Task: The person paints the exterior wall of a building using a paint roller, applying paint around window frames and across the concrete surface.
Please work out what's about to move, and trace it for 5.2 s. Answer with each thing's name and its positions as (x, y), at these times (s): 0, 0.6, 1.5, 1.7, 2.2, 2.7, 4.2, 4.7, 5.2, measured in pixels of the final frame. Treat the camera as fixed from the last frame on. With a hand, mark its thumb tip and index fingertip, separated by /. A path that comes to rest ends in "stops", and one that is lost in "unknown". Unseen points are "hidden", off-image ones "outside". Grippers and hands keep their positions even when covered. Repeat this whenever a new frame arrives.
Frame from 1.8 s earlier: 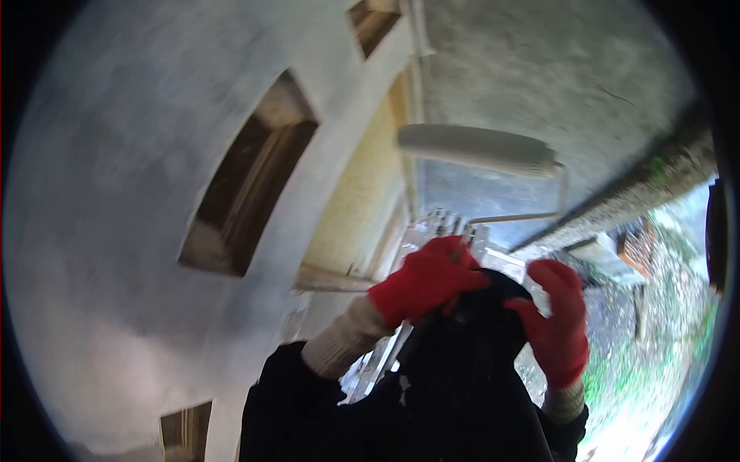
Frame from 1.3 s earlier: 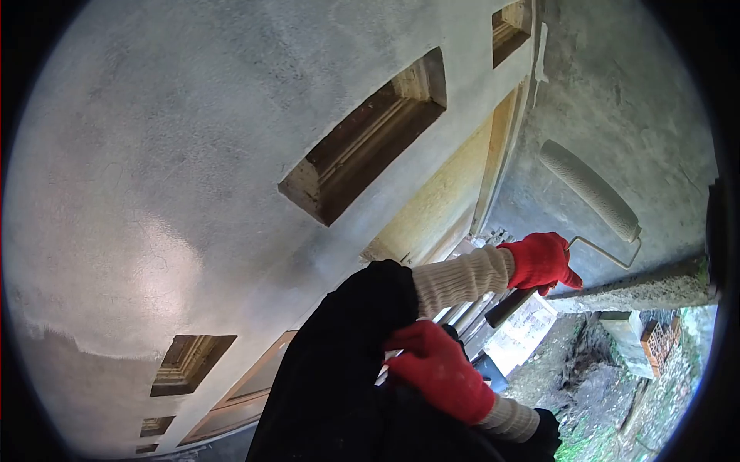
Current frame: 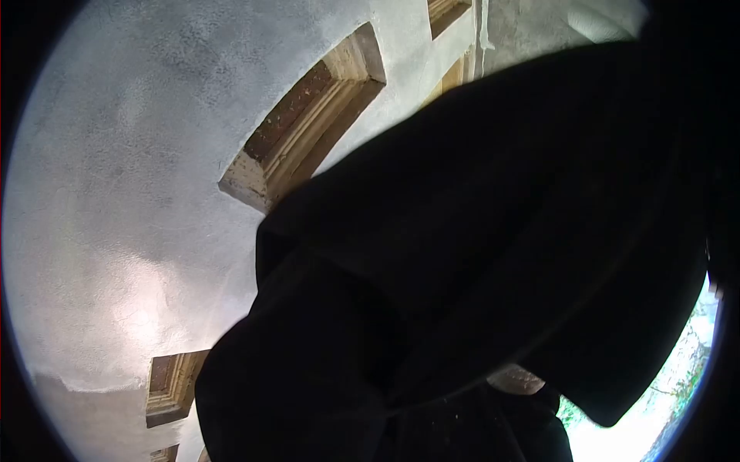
white paint roller: (601, 25) (605, 29) (612, 36) (577, 18) (625, 26) (550, 53) outside outside hidden
left hand: (639, 204)/(606, 205) (650, 202)/(616, 203) (660, 171)/(626, 175) (661, 162)/(626, 166) (677, 127)/(641, 153) (558, 193)/(548, 189) (559, 1)/(567, 11) outside/(523, 4) outside
right hand: (398, 352)/(379, 327) (405, 352)/(386, 334) (361, 363)/(360, 358) (363, 357)/(366, 355) (450, 366)/(435, 331) (495, 231)/(493, 207) (528, 44)/(528, 42) (509, 62)/(505, 56) outside

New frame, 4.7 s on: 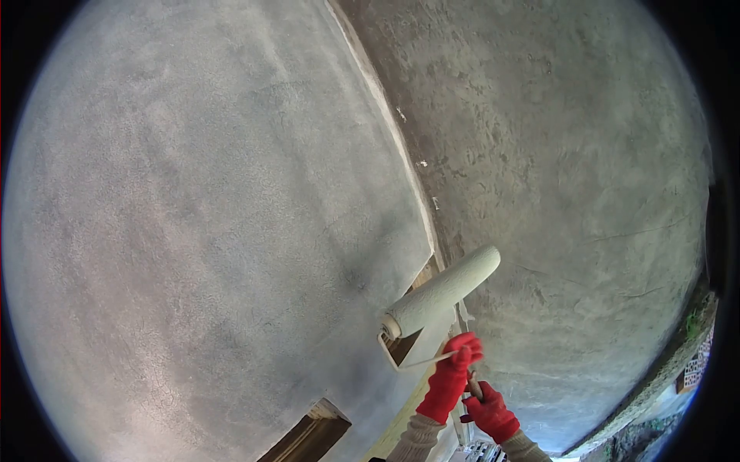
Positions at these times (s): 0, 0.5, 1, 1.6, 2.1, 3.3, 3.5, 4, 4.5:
white paint roller: (443, 292) (383, 191) (385, 198) (382, 191) (395, 239) (404, 227) (410, 264) (416, 279) (414, 270)
left hand: (462, 343)/(473, 340) (400, 379)/(411, 382) (455, 311)/(441, 297) (437, 251)/(442, 255) (447, 295)/(449, 294) (462, 276)/(468, 284) (466, 306)/(470, 313) (468, 320)/(473, 326) (469, 312)/(474, 314)
right hand: (464, 397)/(464, 385) (434, 280)/(432, 284) (441, 281)/(440, 287) (434, 293)/(429, 280) (443, 321)/(439, 312) (463, 287)/(459, 300) (466, 319)/(463, 328) (469, 330)/(464, 336) (470, 328)/(466, 332)

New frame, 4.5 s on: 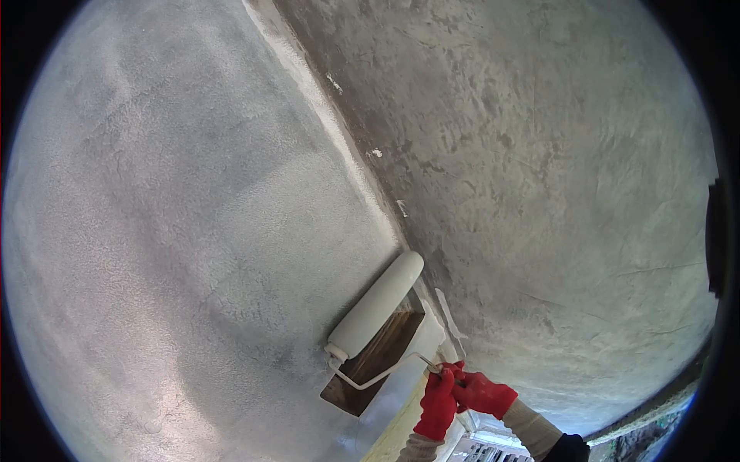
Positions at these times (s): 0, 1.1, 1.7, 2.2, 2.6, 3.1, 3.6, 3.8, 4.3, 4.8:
white paint roller: (376, 304) (338, 237) (290, 171) (213, 70) (259, 132) (325, 215) (360, 266) (323, 210) (346, 248) (354, 269)
left hand: (445, 367)/(453, 367) (428, 341)/(418, 319) (397, 351)/(370, 324) (421, 348)/(397, 316) (417, 358)/(394, 327) (424, 361)/(400, 330) (417, 374)/(391, 347) (429, 370)/(400, 340) (417, 372)/(391, 348) (417, 373)/(390, 351)
right hand: (447, 385)/(445, 381) (430, 347)/(440, 349) (397, 301)/(405, 303) (333, 209)/(342, 209) (383, 275)/(388, 277) (421, 335)/(423, 332) (429, 366)/(435, 367) (415, 332)/(420, 330) (422, 357)/(428, 356) (429, 365)/(435, 365)

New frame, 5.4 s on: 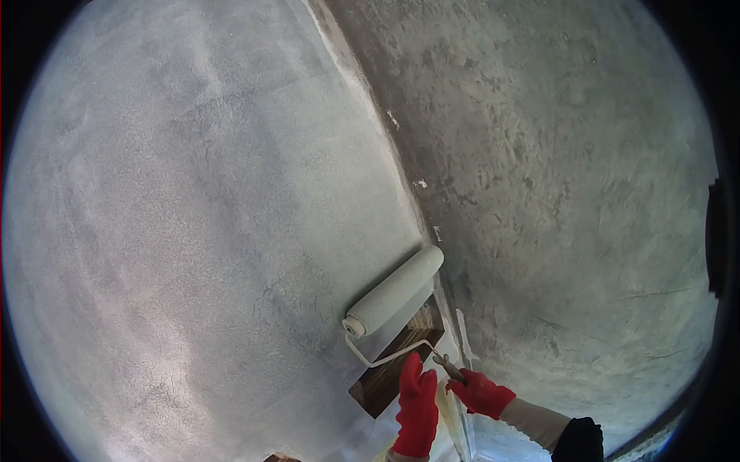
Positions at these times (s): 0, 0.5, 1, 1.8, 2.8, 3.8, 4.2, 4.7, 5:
white paint roller: (394, 290) (394, 295) (375, 246) (367, 354) (279, 240) (331, 312) (339, 340) (342, 327) (338, 321)
left hand: (432, 372)/(411, 353) (441, 380)/(421, 364) (448, 375)/(430, 368) (407, 402)/(422, 406) (357, 434)/(333, 417) (395, 458)/(390, 442) outside/(371, 455) (395, 451)/(372, 431) (406, 434)/(388, 415)
right hand: (447, 378)/(453, 381) (443, 385)/(446, 386) (434, 355)/(436, 354) (431, 444)/(434, 435) (353, 383)/(358, 378) (384, 429)/(385, 426) (388, 450)/(387, 451) (388, 437)/(389, 434) (393, 432)/(399, 430)

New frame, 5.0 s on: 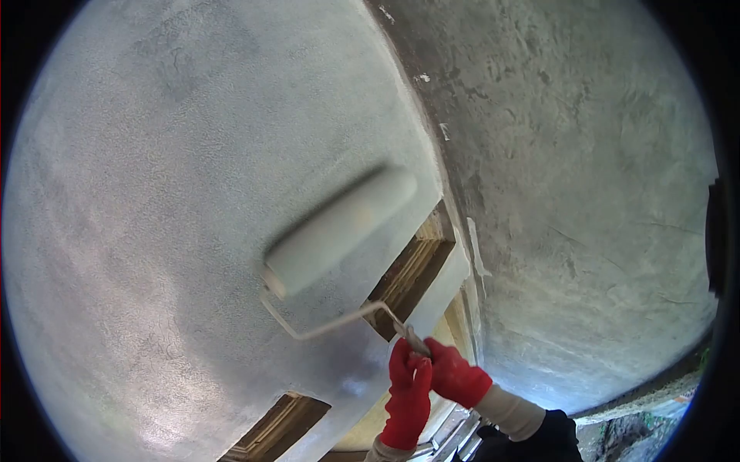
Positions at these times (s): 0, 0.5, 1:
white paint roller: (340, 230) (309, 169) (205, 21)
left hand: (425, 360)/(404, 338) (399, 289)/(404, 278) (392, 294)/(359, 269)
right hand: (411, 358)/(416, 355) (399, 316)/(401, 303) (327, 185)/(338, 170)

